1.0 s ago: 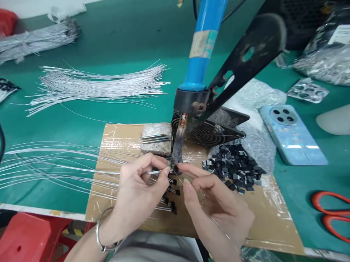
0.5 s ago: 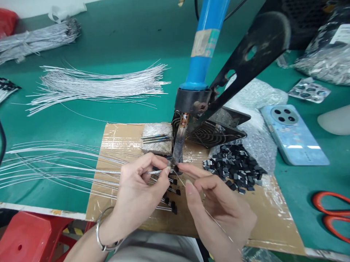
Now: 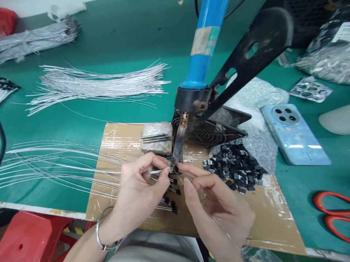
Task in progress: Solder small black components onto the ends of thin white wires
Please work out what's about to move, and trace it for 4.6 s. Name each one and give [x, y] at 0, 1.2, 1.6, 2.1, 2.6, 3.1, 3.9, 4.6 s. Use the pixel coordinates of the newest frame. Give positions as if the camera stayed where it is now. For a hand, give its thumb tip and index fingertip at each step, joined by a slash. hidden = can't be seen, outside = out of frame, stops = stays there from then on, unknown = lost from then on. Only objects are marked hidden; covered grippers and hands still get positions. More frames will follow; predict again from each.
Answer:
thin solder wire: [211, 216] [212, 216] [213, 216] [213, 217] [213, 217] [213, 217] [247, 210] [268, 201]
small black component: [176, 168] [175, 168] [176, 169] [175, 169] [175, 169] [175, 169] [170, 177] [174, 183]
left hand: [168, 168]/[168, 175] [167, 169]/[169, 176] [168, 170]/[170, 175] [166, 170]/[168, 177] [167, 171]/[168, 176] [168, 171]/[169, 176] [162, 177]/[161, 184] [144, 171]/[149, 166]
right hand: [183, 185]/[187, 194] [184, 184]/[188, 195] [184, 183]/[188, 194] [183, 183]/[186, 193] [182, 183]/[187, 192] [183, 182]/[187, 192] [226, 175]/[229, 186] [298, 193]/[249, 186]

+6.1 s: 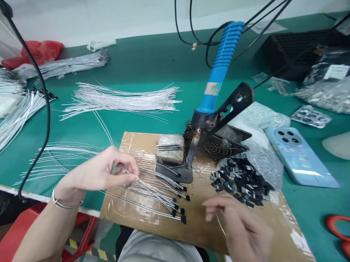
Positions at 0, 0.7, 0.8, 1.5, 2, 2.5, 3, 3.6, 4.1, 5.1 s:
thin solder wire: [220, 223] [215, 226] [216, 227] [224, 217] [218, 218] [217, 211] [218, 212] [218, 214] stops
pair of thin white wires: [116, 151] [116, 162] [115, 163] [119, 172] [122, 173] [123, 173] [123, 173] [122, 174] stops
left hand: [138, 179]/[136, 185] [154, 190]/[150, 196] [154, 190]/[150, 198] [177, 193]/[175, 200] [180, 193]/[177, 200] [181, 195]/[175, 204] [180, 194]/[176, 203] [180, 194]/[176, 204] [182, 193]/[178, 203] [182, 194]/[180, 204]
right hand: [223, 203]/[208, 206] [180, 203]/[181, 216] [182, 205]/[181, 217] [202, 193]/[190, 198] [188, 198]/[183, 194] [190, 198]/[185, 202] [190, 198]/[185, 202] [191, 197]/[185, 201] [192, 196]/[187, 201] [192, 195]/[188, 200]

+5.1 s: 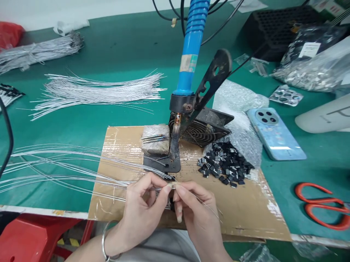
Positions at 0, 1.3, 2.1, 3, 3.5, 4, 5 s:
thin solder wire: [201, 202] [203, 203] [206, 200] [231, 210] [223, 204] [213, 201] [210, 213]
small black component: hidden hidden hidden [202, 170] [194, 176] [182, 184] [178, 188]
left hand: [168, 186]/[167, 195] [167, 186]/[167, 193] [168, 187]/[167, 194] [166, 182]/[166, 186] [164, 183]/[165, 187] [167, 184]/[166, 192] [169, 186]/[169, 195]
right hand: [177, 186]/[174, 191] [176, 188]/[174, 190] [179, 188]/[176, 194] [207, 173]/[208, 172] [191, 185]/[191, 184] [182, 182]/[183, 184] [191, 183]/[176, 179]

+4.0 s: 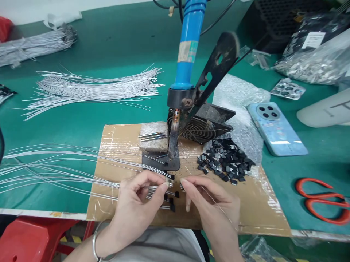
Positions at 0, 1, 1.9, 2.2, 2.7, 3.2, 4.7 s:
thin solder wire: [213, 200] [211, 213] [208, 203] [206, 197] [206, 191] stops
pair of thin white wires: [102, 180] [103, 179] [103, 171] [105, 166] [104, 165] stops
small black component: [182, 183] [177, 188] [174, 170] [174, 166] [173, 162] stops
left hand: [165, 184]/[165, 192] [168, 186]/[168, 194] [167, 171]/[168, 177] [168, 167]/[169, 173] [165, 163]/[167, 167] stops
right hand: [182, 181]/[182, 183] [191, 182]/[175, 178] [191, 180]/[199, 198] [189, 175]/[193, 189] [188, 169]/[192, 183] [187, 170]/[192, 184] [185, 171]/[190, 183]

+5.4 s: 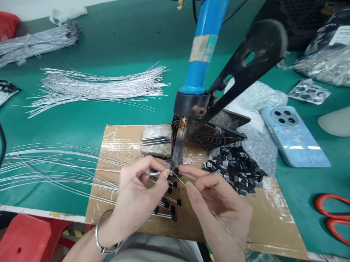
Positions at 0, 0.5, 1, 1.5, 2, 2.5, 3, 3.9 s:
right hand: [188, 182]/[194, 198] [189, 182]/[194, 197] [187, 184]/[193, 198] [186, 184]/[192, 198] [186, 184]/[190, 198] [185, 185]/[189, 198] [185, 184]/[188, 198] [185, 185]/[187, 196]

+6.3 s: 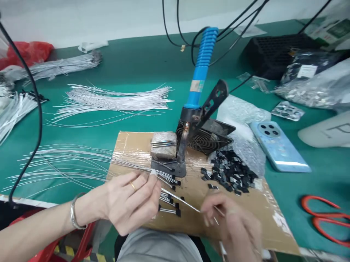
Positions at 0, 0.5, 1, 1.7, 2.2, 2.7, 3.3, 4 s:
thin solder wire: hidden [220, 226] [232, 215] [216, 215] [209, 211] [202, 208] [205, 200] [207, 197]
pair of thin white wires: [129, 178] [125, 180] [129, 163] [120, 174] stops
left hand: [151, 203]/[158, 192] [158, 207]/[165, 197] [105, 140]/[91, 151] [173, 190]/[174, 195] [172, 188]/[170, 195] [176, 189]/[174, 198] [177, 184]/[173, 192] [174, 188]/[172, 197]

